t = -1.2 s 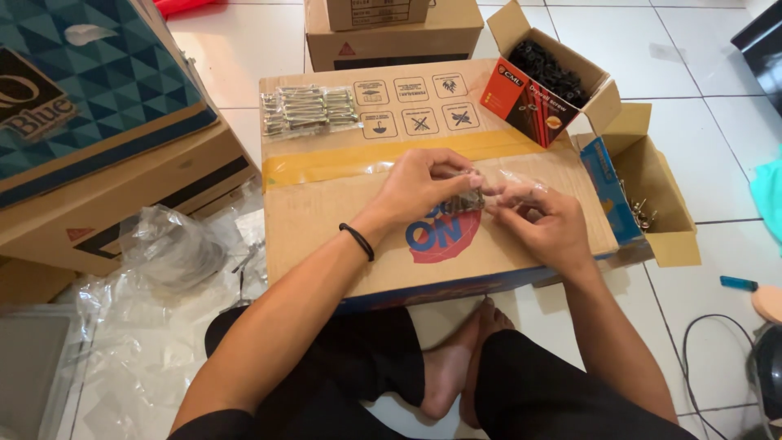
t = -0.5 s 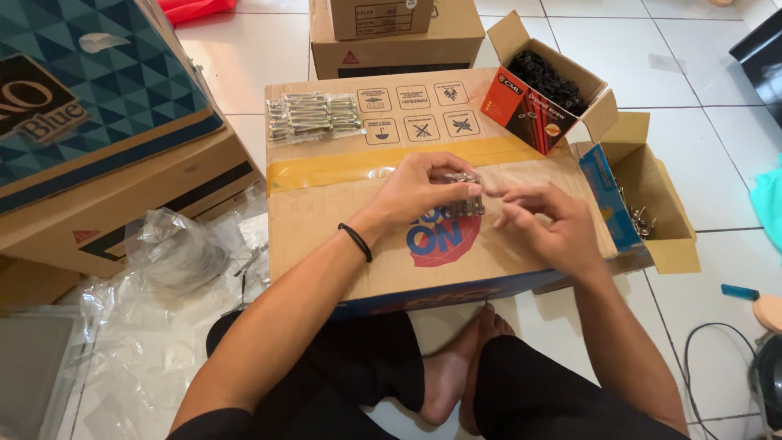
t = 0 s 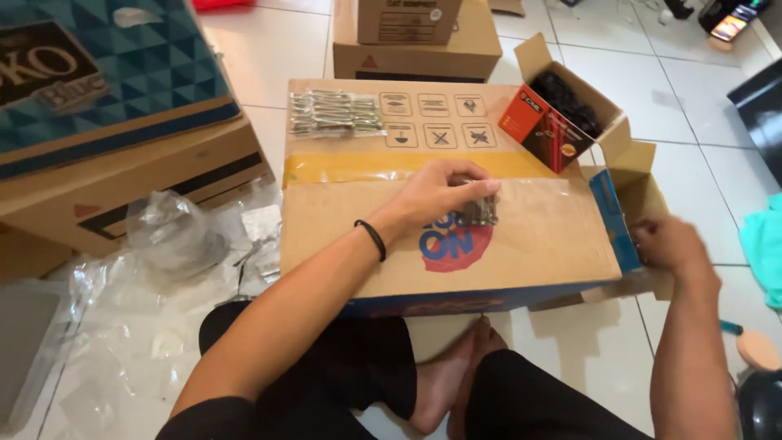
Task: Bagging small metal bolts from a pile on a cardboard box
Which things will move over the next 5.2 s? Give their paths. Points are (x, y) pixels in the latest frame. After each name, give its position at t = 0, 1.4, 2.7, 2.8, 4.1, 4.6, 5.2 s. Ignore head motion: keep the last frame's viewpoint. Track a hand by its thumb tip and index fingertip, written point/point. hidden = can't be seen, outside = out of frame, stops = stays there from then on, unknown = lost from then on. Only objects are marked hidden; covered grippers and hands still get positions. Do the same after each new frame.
small silver metal bolt: hidden (649, 207) (515, 207) (514, 209) (505, 205) hidden hidden
left hand: (498, 186)/(495, 195) (497, 177)/(496, 190) (498, 180)/(499, 180) (496, 180)/(498, 180) (492, 198)/(496, 184) (497, 201)/(501, 182) (496, 202)/(500, 183)
right hand: (645, 232)/(634, 228) (665, 205)/(680, 204) (575, 199)/(539, 194) (561, 206)/(533, 197) (547, 200)/(531, 202) (534, 216)/(529, 211) (498, 253)/(507, 226)

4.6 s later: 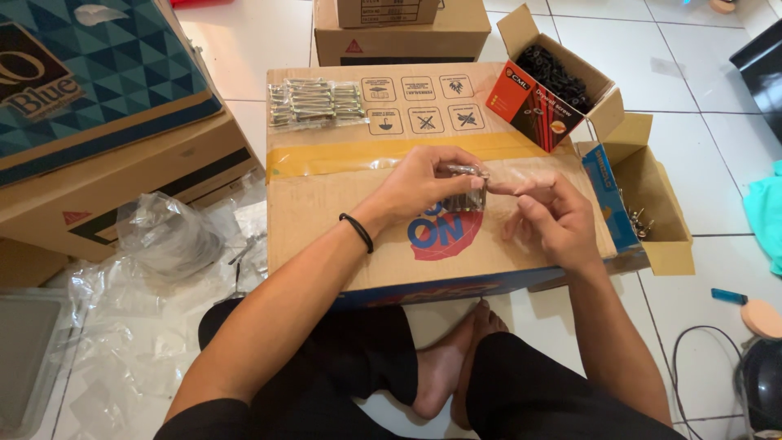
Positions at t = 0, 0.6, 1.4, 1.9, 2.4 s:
right hand: (521, 197)/(516, 192) (486, 237)/(494, 209) (478, 225)/(486, 222) (483, 225)/(486, 218) (479, 222)/(489, 216)

